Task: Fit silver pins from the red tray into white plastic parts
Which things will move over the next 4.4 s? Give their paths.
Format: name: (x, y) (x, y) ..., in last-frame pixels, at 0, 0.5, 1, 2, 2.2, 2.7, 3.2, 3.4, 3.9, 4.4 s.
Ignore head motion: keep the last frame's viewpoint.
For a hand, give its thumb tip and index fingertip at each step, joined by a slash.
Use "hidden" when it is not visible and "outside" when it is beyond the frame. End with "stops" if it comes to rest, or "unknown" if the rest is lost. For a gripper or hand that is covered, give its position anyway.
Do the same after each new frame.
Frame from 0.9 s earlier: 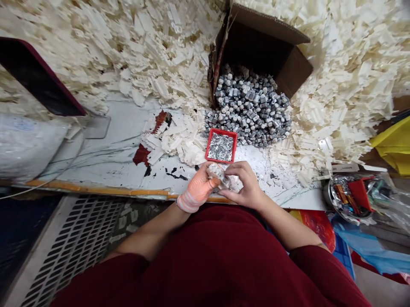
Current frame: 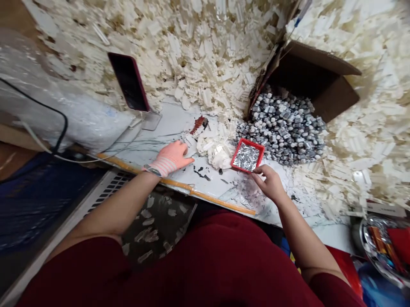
white plastic part: (191, 151) (176, 158) (207, 180) (218, 183) (220, 184) (236, 182) (239, 188) (239, 188) (236, 187) (206, 182)
pinch of silver pins: hidden hidden hidden (250, 151) (251, 151) (247, 166) (247, 171) (247, 172) (250, 174) (224, 182)
left hand: (193, 160)/(186, 157) (180, 157)/(175, 150) (214, 178)/(215, 174) (225, 182)/(224, 178) (227, 182)/(227, 178) (238, 179)/(236, 175) (242, 182)/(240, 180) (243, 183)/(240, 181) (238, 181)/(234, 178) (207, 177)/(205, 175)
right hand: (253, 174)/(253, 174) (257, 156)/(253, 154) (253, 161)/(245, 160) (250, 150)/(249, 151) (249, 149)/(250, 153) (249, 163)/(250, 161) (248, 174)/(247, 171) (248, 176)/(246, 173) (249, 177)/(251, 173) (228, 185)/(223, 183)

